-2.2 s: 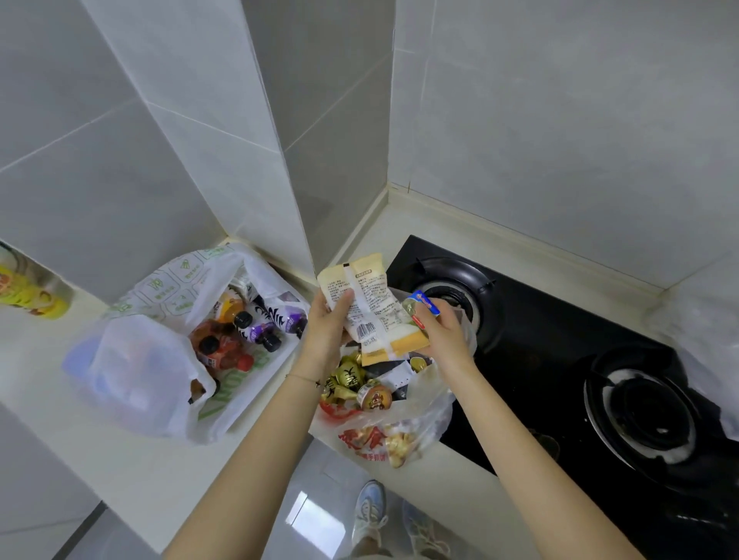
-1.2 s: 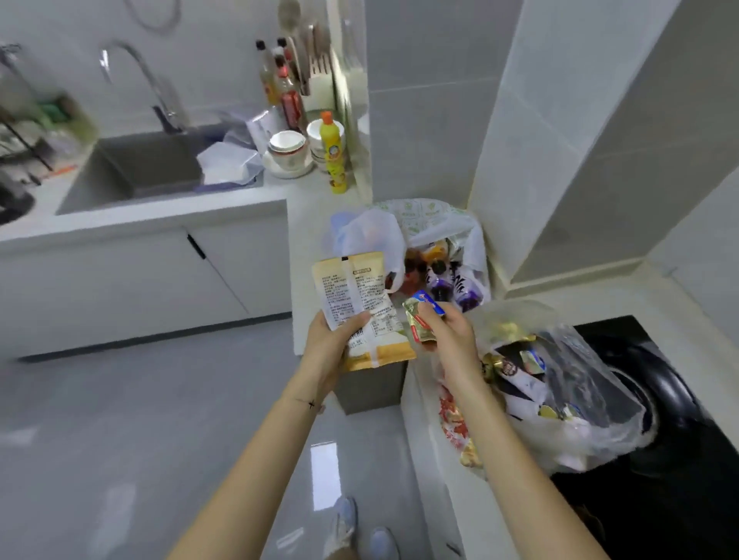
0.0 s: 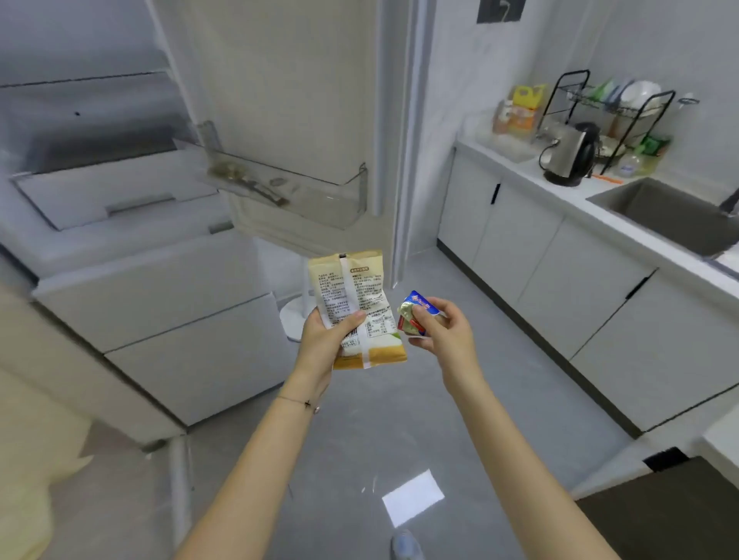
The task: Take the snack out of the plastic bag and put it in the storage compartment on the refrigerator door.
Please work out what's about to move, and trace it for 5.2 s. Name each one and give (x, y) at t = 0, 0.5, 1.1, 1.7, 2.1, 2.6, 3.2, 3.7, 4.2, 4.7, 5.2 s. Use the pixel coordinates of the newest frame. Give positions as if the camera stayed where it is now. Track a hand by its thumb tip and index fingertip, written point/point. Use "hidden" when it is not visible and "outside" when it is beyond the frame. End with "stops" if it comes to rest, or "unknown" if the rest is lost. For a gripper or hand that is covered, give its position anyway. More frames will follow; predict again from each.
yellow and white snack pouch: (357, 309) (188, 287) (91, 211) (77, 130) (93, 84) (157, 68) (201, 135) (198, 145) stops
small blue-topped butter pack: (417, 314) (259, 275) (153, 197) (117, 122) (163, 90) (236, 115) (257, 145) (243, 128) (248, 163) (240, 154) (240, 154)
left hand: (364, 316)/(354, 298) (206, 291)/(194, 277) (112, 219)/(99, 206) (107, 143)/(101, 132) (132, 103)/(130, 90) (196, 90)/(200, 75) (230, 151)/(229, 140) (218, 123)/(228, 111) (205, 142)/(217, 125) (205, 139)/(226, 119) (267, 171)/(302, 142)
right hand: (414, 307)/(420, 301) (251, 270)/(259, 264) (142, 190)/(155, 191) (116, 121)/(121, 111) (167, 92)/(177, 81) (242, 116)/(253, 105) (259, 152)/(270, 137) (248, 126)/(257, 121) (242, 165)/(255, 159) (246, 144)/(272, 125) (310, 192)/(345, 150)

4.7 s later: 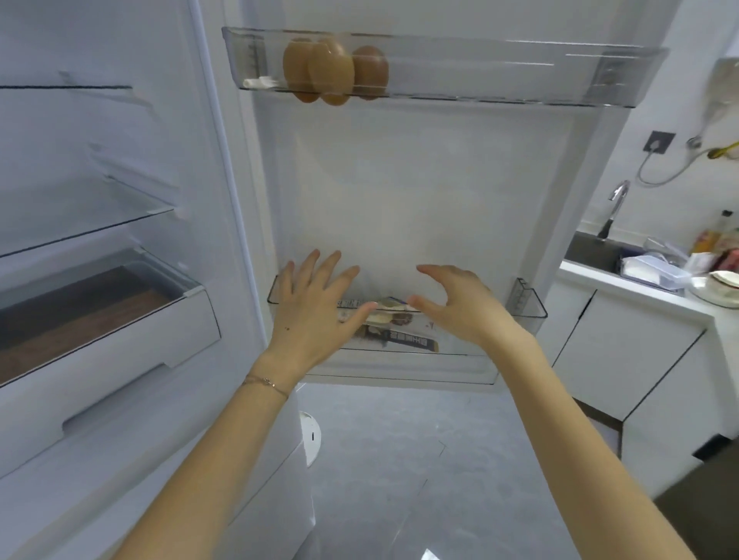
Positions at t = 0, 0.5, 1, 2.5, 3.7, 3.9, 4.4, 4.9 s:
left hand: (373, 301)/(354, 266) (520, 330)/(503, 282) outside outside outside outside outside outside
right hand: (411, 294)/(419, 262) (560, 339)/(594, 287) outside outside outside outside outside outside

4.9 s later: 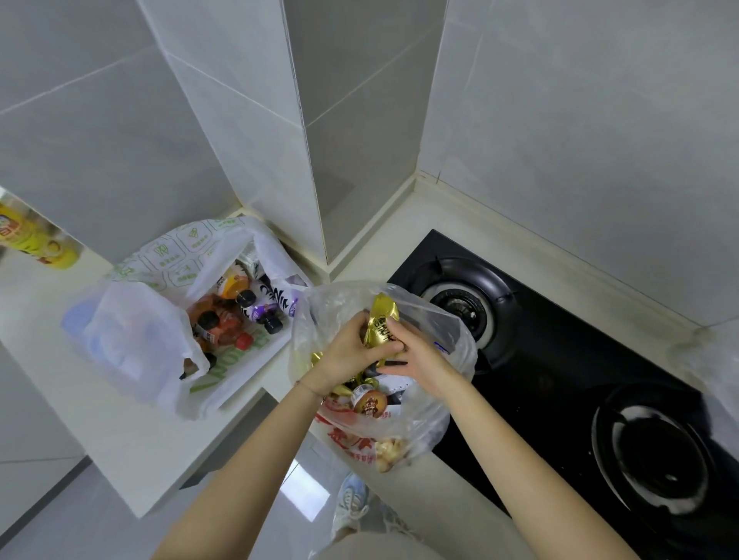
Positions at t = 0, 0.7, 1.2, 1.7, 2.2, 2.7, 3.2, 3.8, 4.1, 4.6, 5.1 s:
gold foil snack packet: (380, 322) (407, 336) (414, 334) (426, 333) (434, 384) outside hidden hidden hidden hidden hidden
gold foil snack packet: (350, 370) (350, 369) (359, 336) (374, 320) (357, 408) outside hidden hidden hidden hidden hidden
left hand: (399, 344)/(387, 325) (356, 379)/(349, 340) (374, 342)/(348, 325) (378, 336)/(364, 316) (372, 430)/(353, 404) outside unknown
right hand: (382, 319)/(375, 318) (402, 327)/(409, 327) (410, 321)/(415, 319) (416, 337)/(424, 323) (427, 407)/(428, 372) outside/(362, 559) unknown

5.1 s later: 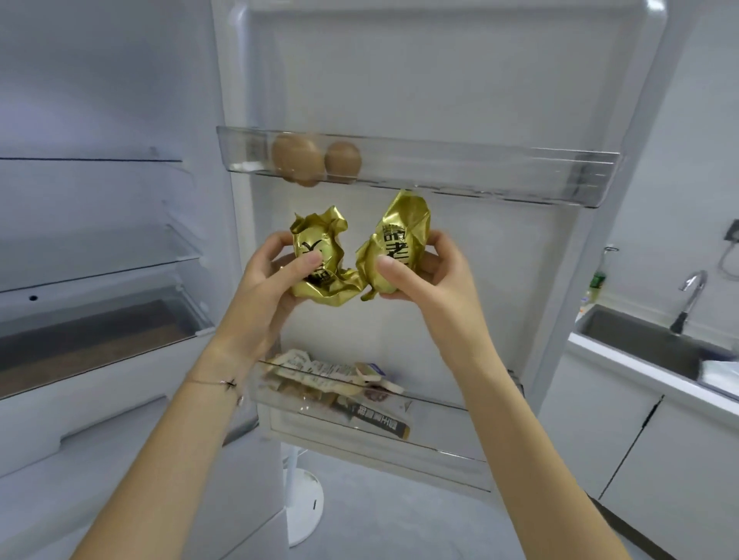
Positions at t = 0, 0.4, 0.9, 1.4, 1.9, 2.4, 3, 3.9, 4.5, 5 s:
gold foil snack packet: (395, 245) (392, 157) (435, 73) (424, 151) (433, 165) (428, 155) (428, 155) hidden hidden hidden
gold foil snack packet: (321, 256) (315, 165) (364, 71) (364, 135) (374, 152) (369, 146) (369, 146) hidden hidden hidden
left hand: (320, 255)/(317, 240) (305, 159)/(318, 139) (368, 60)/(365, 41) (364, 122)/(371, 113) (377, 126)/(367, 133) (380, 131)/(376, 87) (655, 275)/(643, 187) outside outside outside
right hand: (374, 261)/(396, 239) (363, 165)/(387, 150) (417, 79)/(429, 70) (408, 134)/(414, 128) (411, 119)/(427, 137) (419, 152)/(464, 88) (689, 316)/outside unknown

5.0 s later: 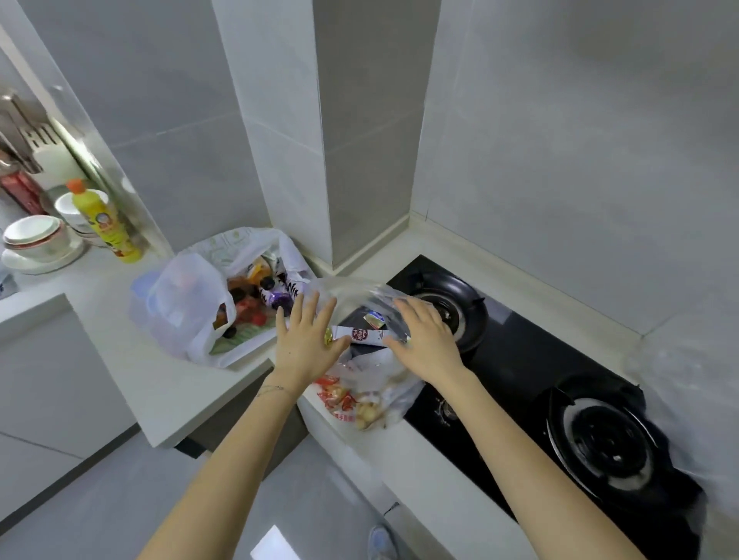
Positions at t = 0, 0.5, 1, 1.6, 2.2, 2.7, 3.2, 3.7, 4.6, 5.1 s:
white stick sachet with red logo: (361, 335) (361, 335) (361, 335) (372, 313) (344, 310) (328, 317) (326, 320) (347, 321) (368, 328) (365, 329)
small blue-topped butter pack: (374, 320) (374, 320) (374, 320) (374, 320) (374, 320) (367, 321) (363, 329) (389, 326) (410, 336) (410, 340)
left hand: (348, 332)/(332, 294) (350, 332)/(341, 308) (352, 327)/(348, 310) (354, 321)/(343, 294) (346, 297)/(345, 299) (329, 303)/(326, 309) (326, 305)/(323, 311) (347, 307)/(345, 312) (371, 315)/(368, 320) (368, 317)/(365, 322)
right hand: (386, 333)/(398, 296) (367, 338)/(371, 315) (364, 342)/(366, 317) (382, 319)/(382, 319) (373, 327)/(375, 318) (364, 336)/(363, 319) (367, 335)/(364, 307) (377, 325)/(386, 322) (407, 333)/(416, 335) (411, 331)/(421, 336)

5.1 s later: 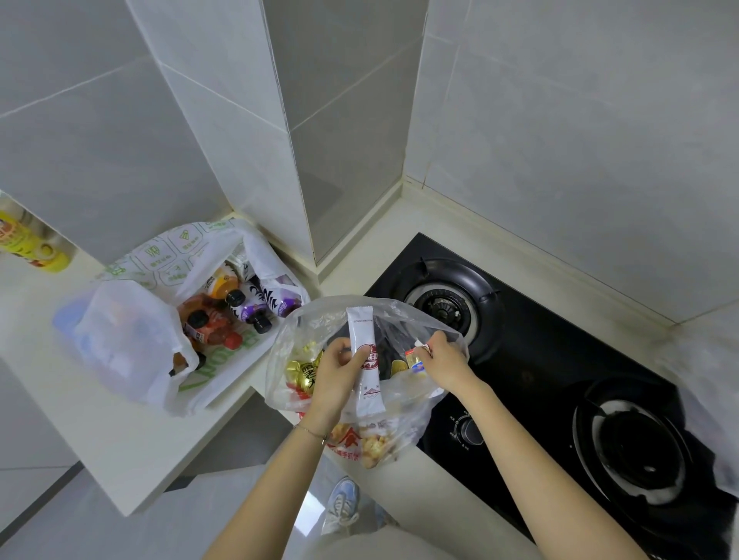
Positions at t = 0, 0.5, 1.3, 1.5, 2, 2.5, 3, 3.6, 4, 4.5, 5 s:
white stick sachet with red logo: (366, 359) (363, 361) (330, 382) (329, 441) outside hidden hidden hidden hidden hidden hidden
small blue-topped butter pack: (418, 354) (413, 345) (383, 364) (390, 410) outside hidden hidden hidden hidden hidden hidden
left hand: (369, 347)/(365, 351) (365, 348)/(363, 352) (333, 366)/(330, 372) (331, 423)/(326, 428) outside unknown
right hand: (419, 347)/(431, 350) (411, 337)/(424, 335) (385, 349)/(386, 352) (388, 394)/(391, 401) outside unknown

